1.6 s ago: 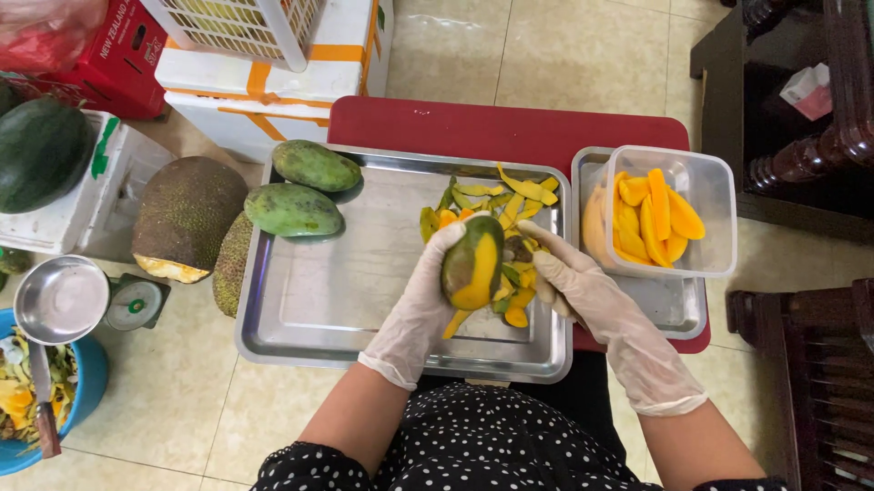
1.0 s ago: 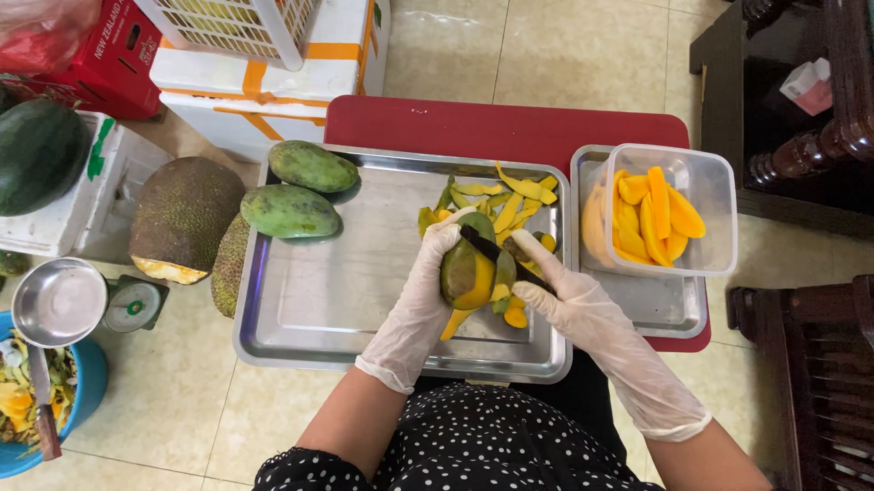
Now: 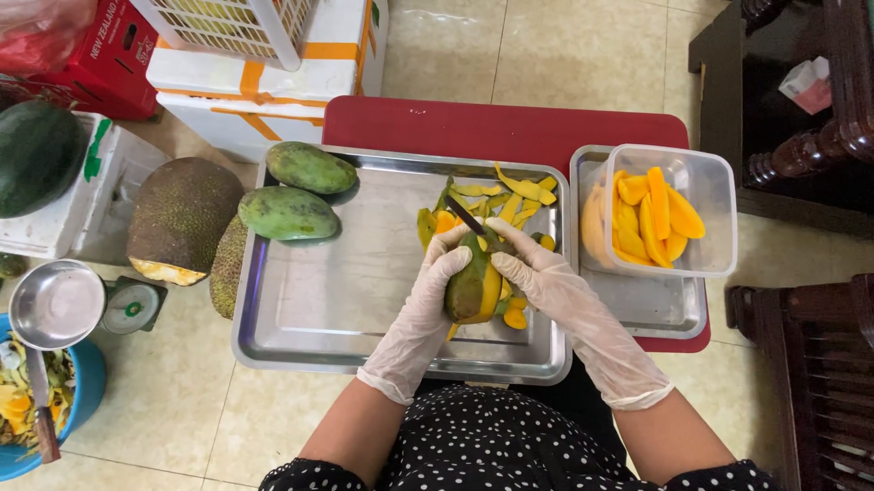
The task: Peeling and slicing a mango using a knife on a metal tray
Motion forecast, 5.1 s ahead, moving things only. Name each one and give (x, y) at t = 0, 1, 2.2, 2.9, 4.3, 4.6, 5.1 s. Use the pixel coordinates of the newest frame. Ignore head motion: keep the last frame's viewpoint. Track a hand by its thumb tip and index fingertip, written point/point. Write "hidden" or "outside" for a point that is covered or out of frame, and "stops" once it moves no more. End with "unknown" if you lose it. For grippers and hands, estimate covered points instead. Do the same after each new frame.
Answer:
green mango with yellow flesh: (472, 280) (478, 298) (454, 263) (461, 270) (475, 283) (477, 288) (448, 264)
black-bladed knife with wooden handle: (475, 225) (535, 295) (494, 299) (492, 274) (525, 289) (519, 274) (515, 282)
left hand: (476, 248)/(477, 224) (474, 280)/(485, 251) (442, 226)/(459, 239) (456, 215)/(469, 217) (470, 256)/(477, 224) (464, 264)/(483, 234) (421, 233)/(447, 239)
right hand: (491, 249)/(488, 218) (509, 241)/(506, 232) (508, 330)/(513, 264) (497, 295)/(499, 243) (504, 242)/(490, 233) (516, 233)/(499, 276) (512, 297)/(517, 259)

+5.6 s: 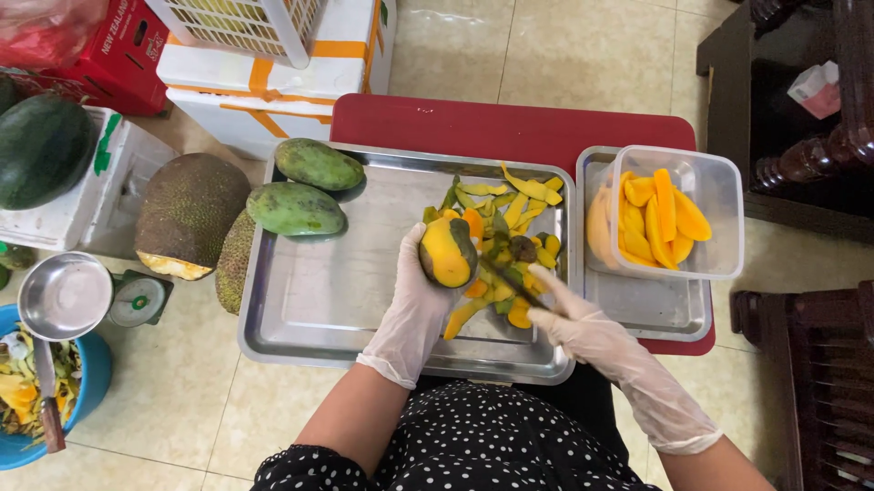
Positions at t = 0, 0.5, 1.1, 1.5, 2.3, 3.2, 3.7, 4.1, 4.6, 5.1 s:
green mango with yellow flesh: (448, 252) (452, 245) (467, 259) (459, 249) (459, 252) (454, 256) (458, 255) (468, 259) (466, 266) (475, 271)
black-bladed knife with wooden handle: (518, 288) (492, 285) (476, 253) (489, 261) (487, 242) (535, 278) (500, 278) (488, 264) (500, 254) (523, 225)
left hand: (426, 220)/(446, 229) (435, 214)/(457, 226) (458, 216)/(476, 222) (445, 211)/(461, 216) (446, 217)/(461, 221) (437, 222)/(454, 222) (448, 216)/(458, 205) (464, 223)/(466, 207) (453, 233)/(462, 212) (462, 241)/(474, 216)
right hand: (524, 310)/(531, 267) (505, 310)/(511, 247) (487, 277)/(490, 225) (495, 284)/(498, 231) (487, 263)/(495, 217) (537, 269)/(514, 262) (499, 302)/(504, 245) (497, 289)/(507, 230) (502, 279)/(518, 223) (534, 244)/(547, 212)

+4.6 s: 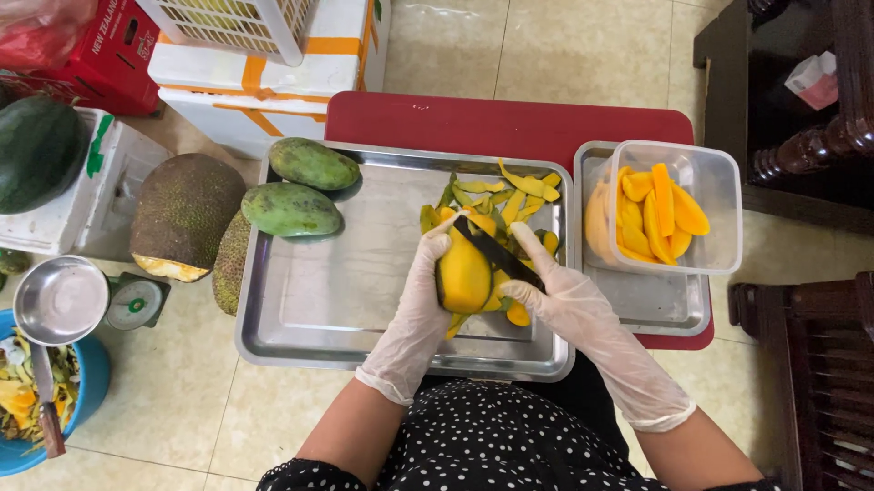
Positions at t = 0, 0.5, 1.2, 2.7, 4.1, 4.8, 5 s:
green mango with yellow flesh: (464, 266) (473, 272) (471, 281) (433, 244) (453, 240) (463, 248) (465, 250)
black-bladed knife with wooden handle: (498, 254) (521, 224) (531, 279) (495, 308) (493, 270) (496, 257) (488, 250)
left hand: (450, 233)/(459, 212) (459, 242)/(471, 216) (457, 253)/(483, 230) (395, 221)/(453, 217) (429, 211)/(468, 219) (446, 204)/(470, 216) (451, 209)/(470, 218)
right hand: (501, 279)/(516, 222) (532, 243)/(545, 210) (531, 299)/(548, 223) (513, 341)/(518, 271) (501, 291)/(504, 226) (505, 281)/(507, 222) (495, 276)/(498, 220)

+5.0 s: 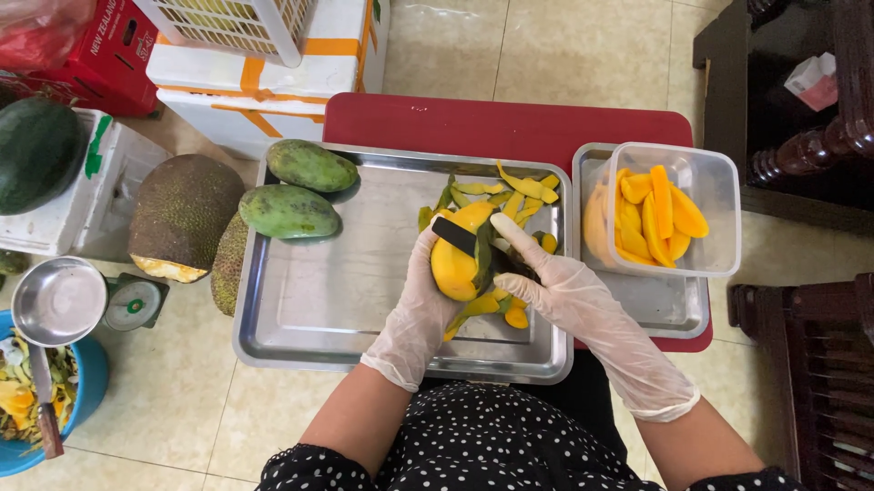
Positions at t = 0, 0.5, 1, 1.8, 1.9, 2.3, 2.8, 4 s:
green mango with yellow flesh: (463, 252) (466, 255) (467, 259) (453, 255) (444, 251) (452, 254) (463, 260) (461, 269)
black-bladed knife with wooden handle: (486, 252) (489, 241) (500, 232) (507, 240) (507, 248) (505, 283) (489, 261) (532, 265)
left hand: (449, 212)/(468, 220) (450, 216)/(471, 223) (454, 206)/(474, 217) (433, 219)/(464, 227) (426, 211)/(457, 222) (439, 212)/(464, 222) (452, 219)/(473, 223) (439, 228)/(490, 232)
right hand: (493, 279)/(496, 222) (500, 271)/(506, 212) (509, 260)/(517, 206) (519, 257)/(517, 234) (528, 278)/(527, 250) (513, 309)/(516, 248) (494, 286)/(504, 221) (534, 289)/(550, 212)

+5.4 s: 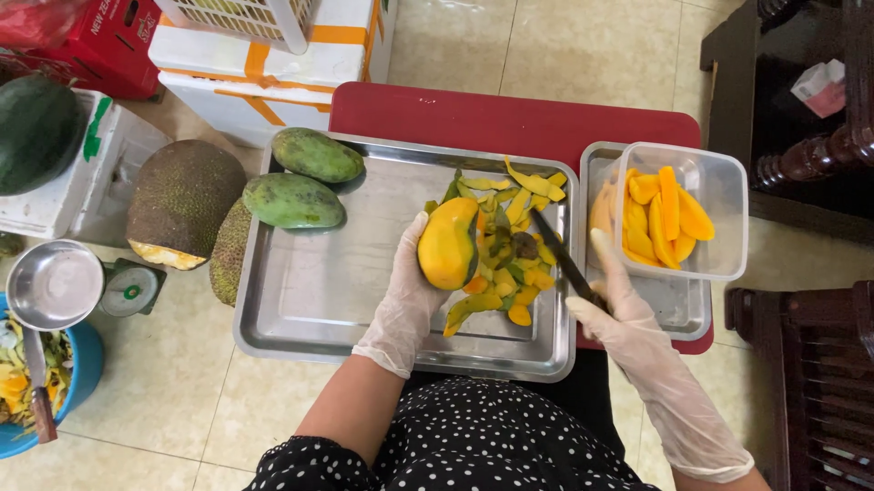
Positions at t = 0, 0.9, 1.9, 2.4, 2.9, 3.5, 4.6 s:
green mango with yellow flesh: (449, 244) (464, 239) (470, 243) (469, 247) (475, 249) (483, 249) (470, 236)
black-bladed knife with wooden handle: (564, 259) (508, 293) (501, 270) (511, 270) (518, 261) (557, 217) (519, 283)
left hand: (426, 209)/(445, 212) (446, 210)/(479, 222) (463, 207)/(482, 220) (468, 211)/(481, 219) (476, 205)/(486, 214) (480, 210)/(499, 225) (455, 203)/(470, 210)
right hand: (575, 303)/(601, 238) (524, 327)/(536, 258) (513, 299)/(523, 234) (517, 292)/(528, 227) (528, 284)/(541, 220) (562, 249)/(572, 197) (530, 317)/(546, 246)

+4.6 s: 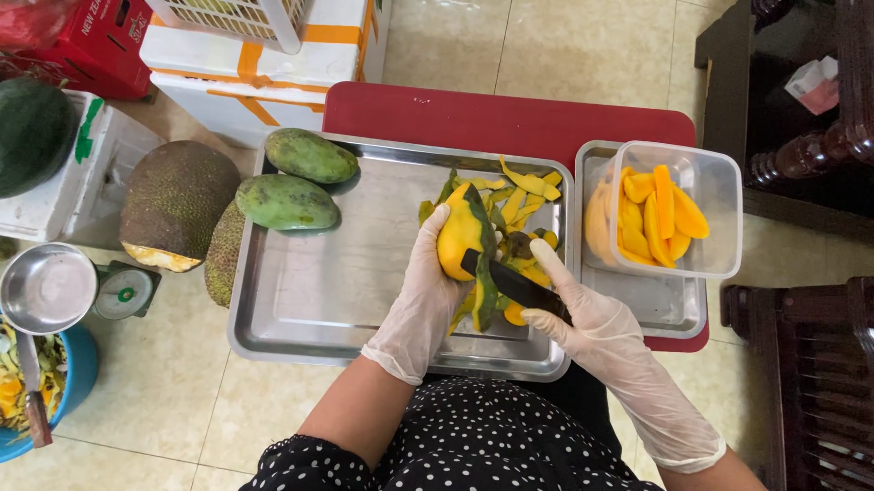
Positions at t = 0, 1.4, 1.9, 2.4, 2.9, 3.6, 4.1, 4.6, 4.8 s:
green mango with yellow flesh: (466, 236) (489, 261) (492, 267) (501, 282) (477, 275) (463, 253) (472, 260) (485, 273) (476, 261)
black-bladed knife with wooden handle: (515, 284) (526, 254) (519, 235) (534, 215) (551, 277) (525, 285) (522, 288) (504, 264) (523, 267)
left hand: (450, 204)/(465, 211) (496, 211)/(507, 208) (500, 207)/(507, 211) (516, 241)/(530, 229) (470, 241)/(504, 252) (448, 217)/(480, 222) (464, 226)/(494, 229) (479, 222)/(494, 228) (474, 209)/(492, 212)
right hand: (526, 318)/(541, 246) (532, 277)/(544, 210) (523, 264)/(540, 199) (544, 238)/(557, 193) (559, 302)/(557, 232) (546, 315)/(545, 255) (534, 319)/(538, 250) (518, 294)/(525, 226) (538, 295)/(545, 229)

